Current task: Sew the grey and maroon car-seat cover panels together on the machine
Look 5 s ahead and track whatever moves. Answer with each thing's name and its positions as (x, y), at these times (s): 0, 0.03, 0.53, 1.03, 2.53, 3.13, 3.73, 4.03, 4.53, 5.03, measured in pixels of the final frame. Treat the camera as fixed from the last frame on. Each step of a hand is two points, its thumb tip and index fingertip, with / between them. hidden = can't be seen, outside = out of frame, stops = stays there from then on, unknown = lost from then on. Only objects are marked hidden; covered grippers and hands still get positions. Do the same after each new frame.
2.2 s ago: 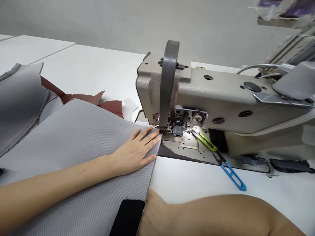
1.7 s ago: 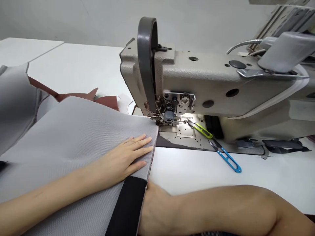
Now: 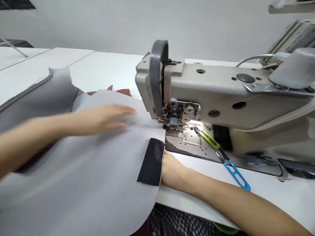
grey and maroon car-seat cover: (81, 161) (79, 163) (77, 152) (74, 142) (102, 137) (102, 140) (96, 144) (93, 144) (92, 151) (88, 153)

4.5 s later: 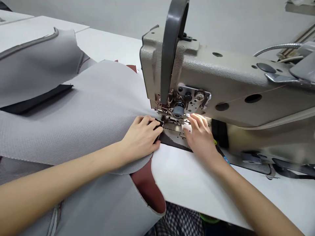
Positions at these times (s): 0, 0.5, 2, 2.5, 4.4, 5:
grey and maroon car-seat cover: (79, 138) (74, 140) (93, 129) (86, 132) (75, 125) (97, 125)
left hand: (158, 139)/(160, 132) (157, 138)/(160, 131) (146, 138)/(157, 136) (148, 137)/(162, 130) unknown
right hand: (186, 129)/(181, 124) (184, 123)/(184, 127) (156, 168)/(147, 161) (155, 168)/(146, 158) (152, 171)/(144, 164) (155, 171)/(147, 163)

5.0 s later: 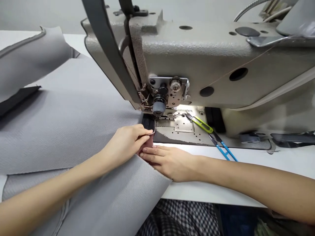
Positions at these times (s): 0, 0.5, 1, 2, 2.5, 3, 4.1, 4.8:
grey and maroon car-seat cover: (79, 141) (81, 140) (77, 141) (71, 133) (40, 146) (72, 140) (75, 136) (78, 138)
left hand: (148, 134)/(153, 135) (139, 144)/(148, 141) (142, 141)/(150, 139) unknown
right hand: (155, 172)/(146, 166) (157, 169)/(147, 165) (158, 165)/(146, 161) (158, 145)/(145, 141) (167, 180)/(158, 171) (146, 185)/(149, 174) (145, 165)/(145, 149) (158, 148)/(149, 143)

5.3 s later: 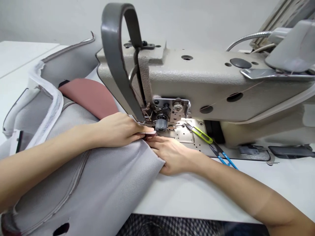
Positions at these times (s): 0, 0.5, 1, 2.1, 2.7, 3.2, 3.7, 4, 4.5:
grey and maroon car-seat cover: (79, 151) (77, 138) (75, 140) hidden (22, 143) outside (26, 137) (49, 140) (72, 135)
left hand: (143, 134)/(148, 133) (139, 141)/(142, 142) (143, 137)/(145, 137) unknown
right hand: (153, 167)/(148, 160) (152, 169)/(147, 166) (153, 161)/(144, 159) outside/(75, 198) outside/(95, 227) outside/(94, 231) (110, 229)/(99, 212) (131, 186)/(120, 164) (140, 177)/(132, 166)

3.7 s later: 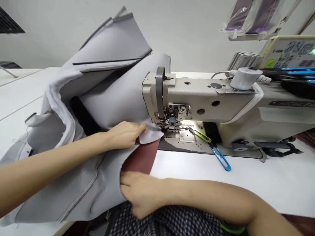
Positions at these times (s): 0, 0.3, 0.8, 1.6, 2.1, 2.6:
grey and maroon car-seat cover: (89, 128) (99, 131) (110, 130) (112, 138) (112, 138) (109, 138)
left hand: (134, 135)/(143, 134) (145, 135)/(152, 133) (153, 138)/(157, 135) (158, 140)/(158, 140) (157, 137)/(156, 139) (155, 143)/(156, 144)
right hand: (131, 203)/(122, 190) (146, 173)/(138, 155) (153, 167)/(146, 158) (156, 164)/(149, 157) (157, 160)/(150, 153) (148, 179)/(144, 165)

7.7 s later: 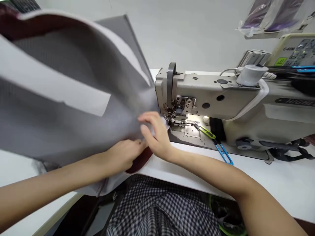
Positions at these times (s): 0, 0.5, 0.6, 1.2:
grey and maroon car-seat cover: (79, 118) (97, 109) (101, 111) (117, 120)
left hand: (133, 151)/(143, 149) (137, 154)/(141, 155) (141, 155)/(144, 158) (147, 152)/(150, 147)
right hand: (141, 127)/(135, 123) (127, 182)/(123, 167) (130, 181)/(124, 174) (153, 175)/(152, 162)

